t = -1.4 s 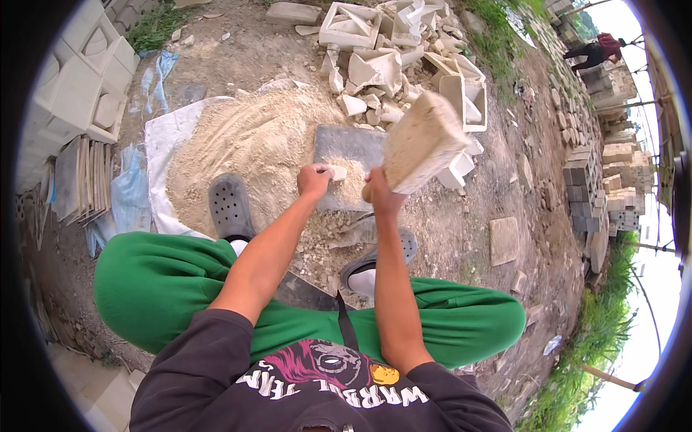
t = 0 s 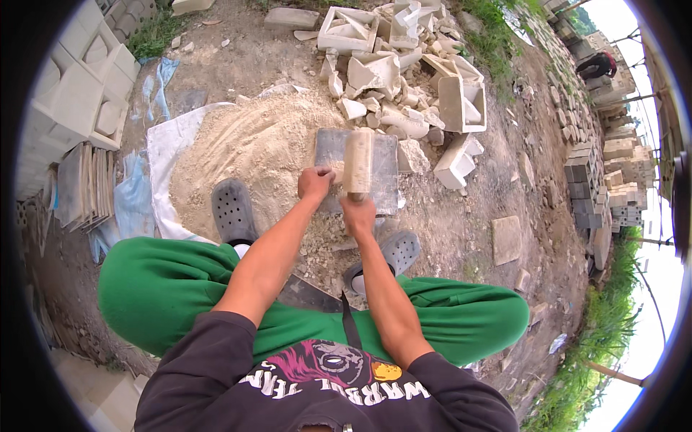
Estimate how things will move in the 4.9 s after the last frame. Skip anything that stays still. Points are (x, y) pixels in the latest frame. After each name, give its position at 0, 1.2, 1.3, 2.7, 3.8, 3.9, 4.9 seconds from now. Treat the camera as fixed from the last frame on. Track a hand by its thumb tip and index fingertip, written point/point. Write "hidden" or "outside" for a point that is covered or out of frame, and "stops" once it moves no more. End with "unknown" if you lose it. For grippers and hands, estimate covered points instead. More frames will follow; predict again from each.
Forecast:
wooden mallet: (359, 163) (361, 160) (360, 162) (366, 159) (360, 167) (364, 165) (401, 127)
right hand: (347, 194)/(351, 196) (354, 193)/(362, 191) (354, 197)/(361, 196) (355, 199)/(361, 202) (348, 205)/(356, 207) (353, 203)/(360, 204) (364, 169)/(371, 168)

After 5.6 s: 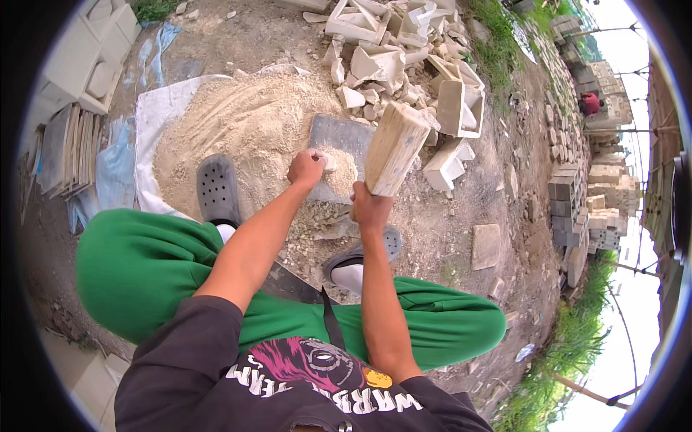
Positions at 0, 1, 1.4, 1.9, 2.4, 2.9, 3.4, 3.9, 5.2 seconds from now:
wooden mallet: (395, 149) (368, 178) (379, 168) (361, 160) (373, 170) (398, 170) (407, 216) (371, 189) (282, 171)
square gray tile: (344, 161) (344, 161) (344, 161) (344, 161) (344, 161) (346, 158) (353, 160) (327, 128) (203, 124)
small cream stone fragment: (327, 163) (329, 162) (312, 159) (290, 159) stops
left hand: (327, 159)/(322, 157) (335, 165)/(332, 155) (319, 166)/(309, 151) (301, 167)/(292, 150) (321, 184)/(319, 161) (319, 171)/(302, 166) (326, 162)/(323, 176) (290, 115)/(287, 113) (164, 150)/(169, 147)
right hand: (358, 186)/(360, 189) (347, 216)/(350, 220) (348, 200)/(349, 205) (345, 201)/(348, 209) (344, 202)/(348, 208) (370, 205)/(370, 210) (370, 252)/(371, 256) (331, 235)/(333, 237) (268, 217)/(278, 205)

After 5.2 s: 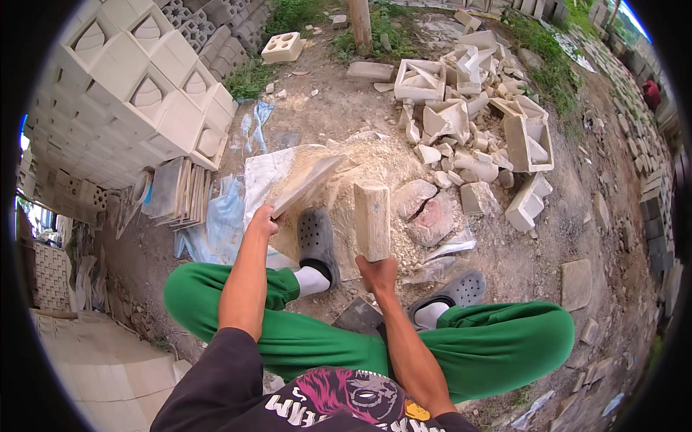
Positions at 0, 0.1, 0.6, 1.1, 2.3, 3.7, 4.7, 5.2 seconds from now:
wooden mallet: (373, 220) (373, 212) (371, 217) (470, 219) (448, 233) (449, 243) (459, 231) (462, 233)
square gray tile: (308, 185) (321, 185) (320, 174) (372, 175) (428, 206) (428, 206) (428, 206) (422, 204)
jagged cream block chunk: (412, 132) (412, 132) (412, 132) (412, 132) (412, 132) (414, 132) (411, 213) (408, 216)
left hand: (275, 203)/(279, 202) (282, 202)/(286, 201) (280, 187)/(286, 188) (335, 175)/(325, 170) (382, 220)/(375, 208) (419, 138)/(405, 137) (406, 212)/(388, 202) (406, 216)/(386, 213)
right hand: (360, 257)/(370, 248) (359, 253)/(371, 241) (359, 258)/(369, 258) (433, 235)/(433, 240) (417, 250)/(419, 259) (416, 254)/(417, 260) (431, 255)/(437, 255) (430, 247)/(430, 248)

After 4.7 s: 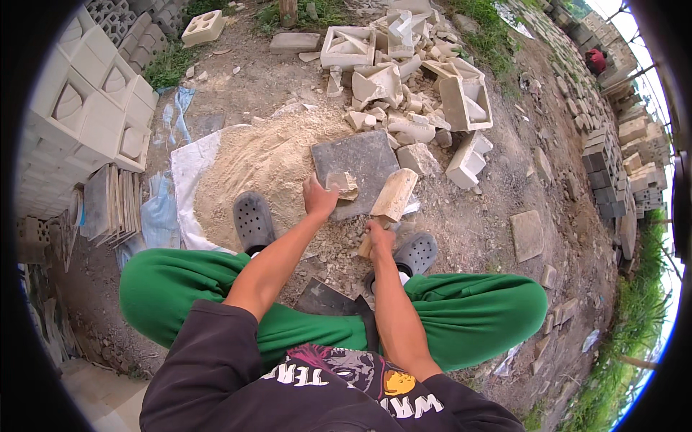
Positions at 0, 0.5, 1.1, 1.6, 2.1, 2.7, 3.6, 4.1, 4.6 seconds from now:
wooden mallet: (395, 195) (398, 198) (396, 196) (385, 160) (377, 170) (380, 160) (373, 173) stops
left hand: (337, 185)/(316, 177) (337, 189)/(315, 189) (347, 201)/(341, 174) (338, 195)/(343, 178) stops
right hand: (369, 224)/(376, 223) (367, 217)/(368, 218) (371, 221)/(374, 225) (368, 198)/(379, 199) (370, 205)/(376, 208) (370, 196)/(375, 199) (364, 206)/(369, 209) stops

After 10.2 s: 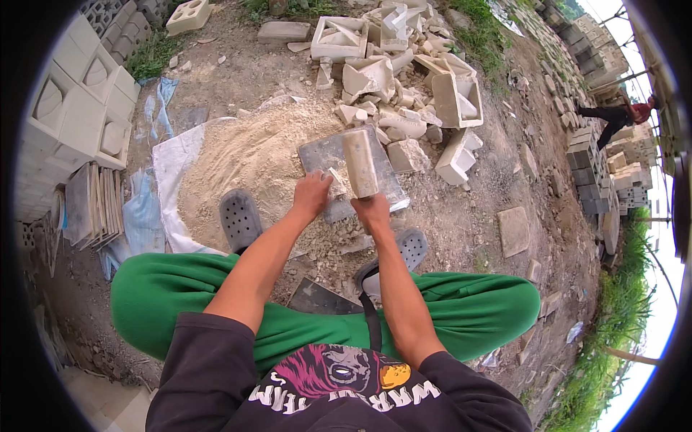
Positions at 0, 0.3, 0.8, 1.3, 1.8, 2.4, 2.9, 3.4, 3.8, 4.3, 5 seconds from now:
wooden mallet: (360, 164) (357, 164) (362, 165) (381, 173) (377, 153) (369, 150) (368, 153) (361, 158) (361, 166) (362, 170) (372, 159)
left hand: (327, 191)/(329, 182) (324, 188)/(326, 182) (328, 193)/(327, 180) (337, 194)/(342, 185) (339, 188)/(334, 162) (327, 198)/(327, 175) (333, 198)/(329, 174) (333, 198)/(329, 175) (335, 196)/(329, 174) (328, 195)/(332, 182) (330, 187)/(325, 163)
right hand: (355, 199)/(363, 200) (354, 203)/(361, 202) (355, 205)/(362, 206) (366, 208)/(369, 213) (360, 195)/(368, 196) (359, 194)/(363, 198) (359, 195)/(365, 200) (356, 199)/(362, 205) (359, 205)/(364, 210) (355, 207)/(360, 213) (355, 198)/(364, 196)

